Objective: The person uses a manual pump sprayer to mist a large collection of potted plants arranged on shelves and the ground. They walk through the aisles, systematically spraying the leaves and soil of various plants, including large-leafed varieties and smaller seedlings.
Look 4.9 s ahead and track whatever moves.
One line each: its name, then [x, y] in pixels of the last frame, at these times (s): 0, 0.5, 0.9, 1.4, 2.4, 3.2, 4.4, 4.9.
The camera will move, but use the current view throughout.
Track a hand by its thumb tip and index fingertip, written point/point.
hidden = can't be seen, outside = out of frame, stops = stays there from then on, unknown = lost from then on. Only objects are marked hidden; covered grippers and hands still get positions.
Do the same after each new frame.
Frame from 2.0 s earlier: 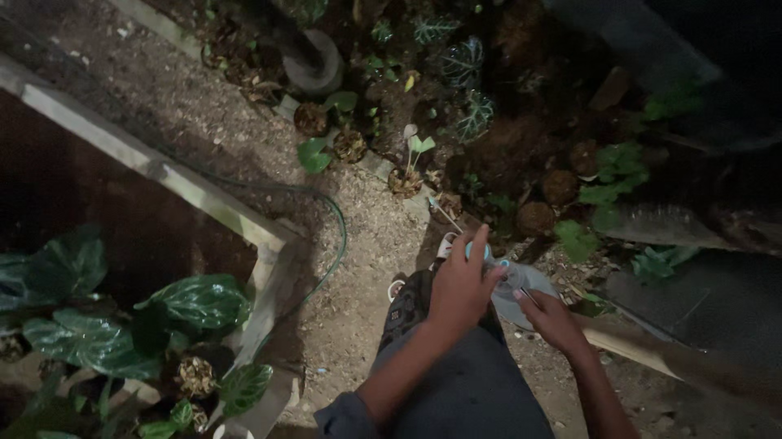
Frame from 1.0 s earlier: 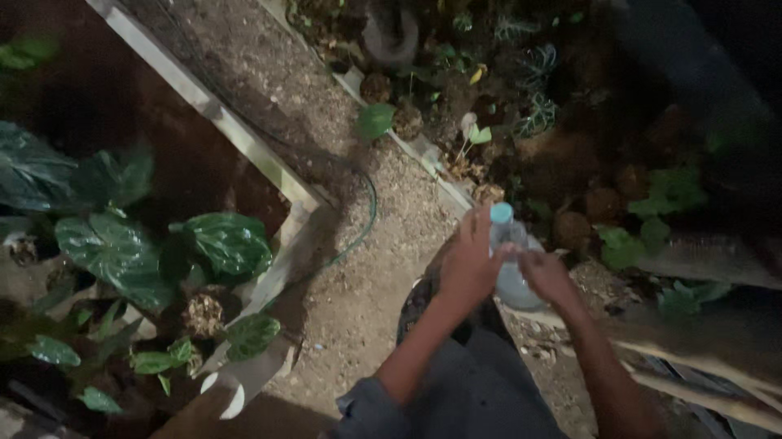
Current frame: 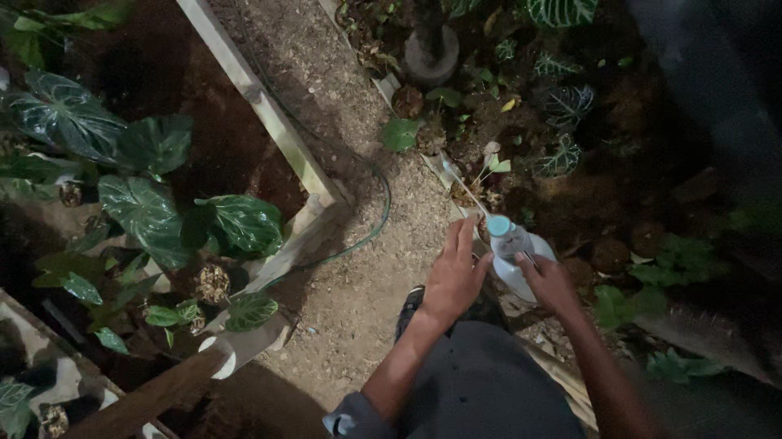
white pump sprayer with teal knob: [516, 254] [508, 235] [531, 277] [533, 345] [476, 331] [378, 253] hidden hidden
left hand: [491, 257]/[469, 217] [487, 251]/[461, 209] [489, 273]/[465, 232] [503, 338]/[499, 286] [429, 352]/[418, 324] [309, 304]/[293, 294] outside outside
right hand: [520, 256]/[526, 269] [510, 236]/[517, 254] [533, 273]/[540, 294] [538, 334]/[541, 360] [486, 332]/[490, 341] [373, 248]/[375, 256] unknown

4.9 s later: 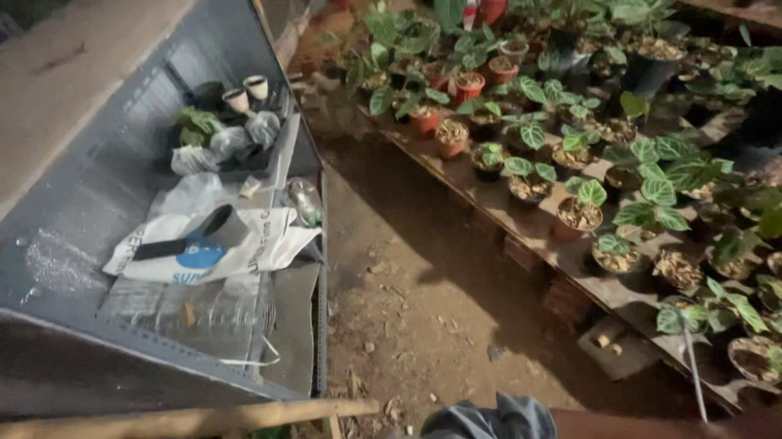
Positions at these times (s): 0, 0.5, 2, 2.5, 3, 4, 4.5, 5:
white pump sprayer with teal knob: hidden [602, 348] [478, 167] [401, 107] [377, 76] [358, 77] [360, 69] [383, 109]
left hand: outside [702, 261]/[705, 255] [457, 128]/[458, 135] [391, 96]/[398, 106] [374, 76]/[383, 85] [360, 99]/[369, 106] [338, 89]/[341, 96] [339, 79]/[339, 84]

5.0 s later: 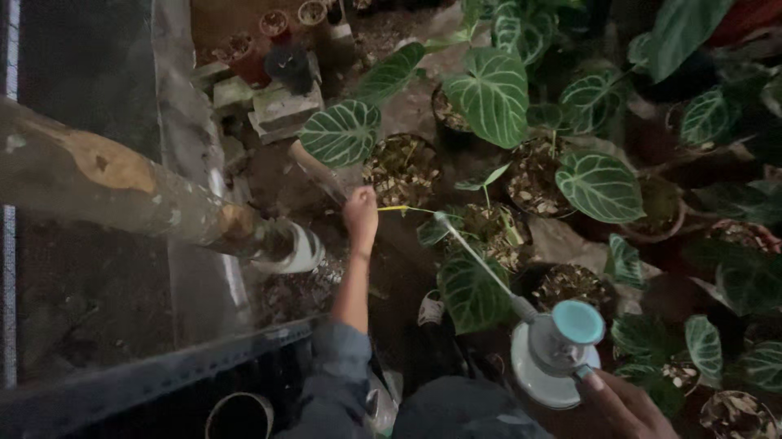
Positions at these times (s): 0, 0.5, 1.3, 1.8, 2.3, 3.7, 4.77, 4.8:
white pump sprayer with teal knob: [556, 350] [540, 296] [530, 259] [521, 267] [543, 288] [605, 347] [578, 317] [575, 316]
left hand: [371, 189]/[369, 191] [399, 150]/[376, 154] [392, 166]/[375, 157] [396, 164]/[386, 151] [336, 170]/[334, 171] [423, 169]/[424, 159] [472, 97]/[491, 80] [468, 91]/[489, 74]
right hand: [596, 388]/[587, 371] [575, 306]/[571, 334] [550, 256]/[557, 293] [540, 269]/[537, 295] [563, 301]/[565, 305] [661, 371]/[640, 374] [628, 334]/[612, 345] [624, 332]/[606, 346]

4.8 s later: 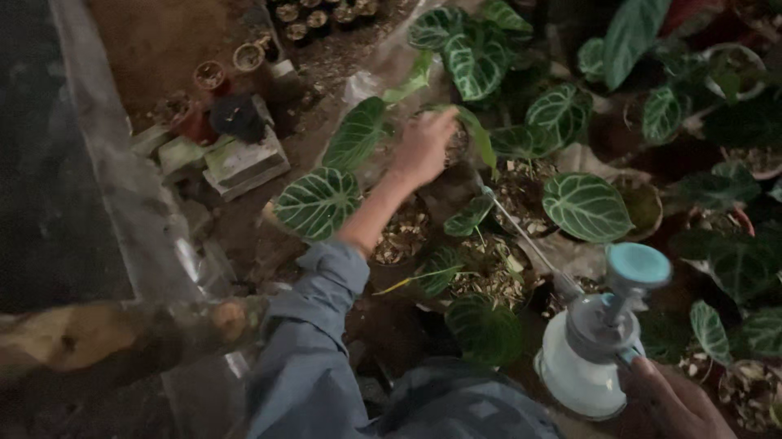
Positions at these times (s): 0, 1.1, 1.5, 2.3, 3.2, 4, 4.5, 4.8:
white pump sprayer with teal knob: [594, 345] [544, 324] [565, 318] [624, 305] [612, 273] [646, 202] [624, 205] [622, 199]
left hand: [438, 141]/[455, 120] [406, 113]/[417, 93] [407, 116]/[423, 90] [394, 68]/[412, 79] [405, 78]/[387, 61] [472, 117]/[463, 102] [481, 42]/[484, 30] [475, 44]/[477, 28]
right hand: [646, 358]/[630, 369] [581, 338]/[566, 359] [609, 336]/[592, 361] [680, 332]/[659, 360] [673, 278]/[641, 313] [670, 199]/[649, 235] [650, 203]/[633, 237] [648, 181]/[627, 220]

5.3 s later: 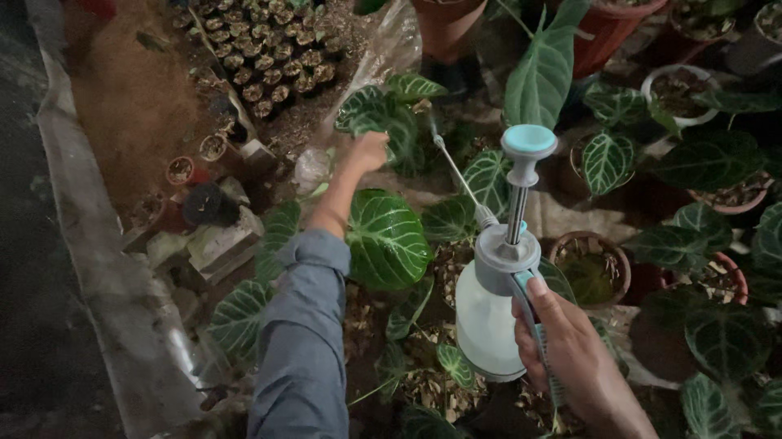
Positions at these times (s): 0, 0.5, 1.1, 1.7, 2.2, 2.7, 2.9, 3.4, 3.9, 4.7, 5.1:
white pump sprayer with teal knob: [501, 290] [498, 272] [488, 259] [496, 281] [492, 280] [540, 327] [591, 369] outside outside outside outside
left hand: [381, 145]/[389, 137] [423, 110]/[422, 106] [397, 109]/[400, 101] [408, 164]/[410, 160] [398, 170]/[397, 168] [436, 170]/[448, 157] [484, 180]/[487, 167] [565, 291]/[567, 274] [588, 353]/[581, 332] [559, 427]/[558, 406] [542, 386]/[534, 366]
right hand: [537, 273]/[515, 319] [540, 261]/[516, 302] [520, 244]/[505, 290] [526, 265]/[510, 307] [513, 262]/[500, 304] [571, 308]/[546, 352] [643, 352]/[595, 381] outside outside outside outside

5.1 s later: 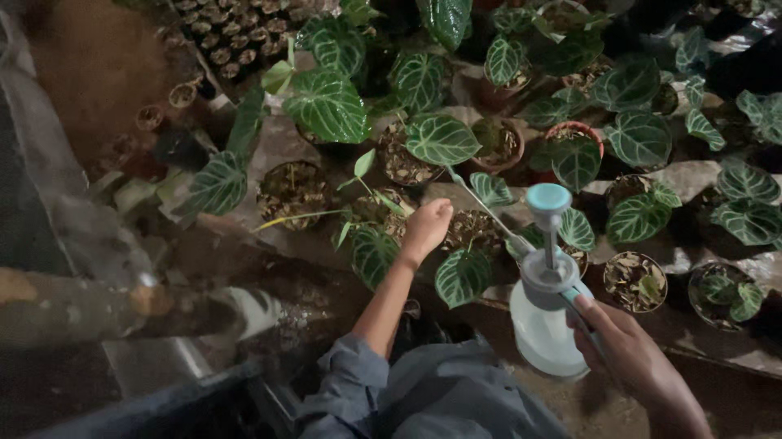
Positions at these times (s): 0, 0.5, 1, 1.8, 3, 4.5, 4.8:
white pump sprayer with teal knob: [550, 305] [546, 310] [513, 291] [506, 295] [473, 233] [565, 199] [553, 188]
left hand: [448, 207]/[446, 202] [451, 175]/[454, 173] [401, 138]/[403, 124] [401, 145]/[400, 132] [381, 106]/[390, 120] [437, 119]/[438, 114] [439, 113]/[445, 100]
right hand: [586, 295]/[568, 323] [587, 305]/[570, 338] [540, 291]/[530, 320] [526, 290]/[517, 320] [493, 219]/[486, 254] [588, 191]/[571, 224] [577, 182]/[565, 212]

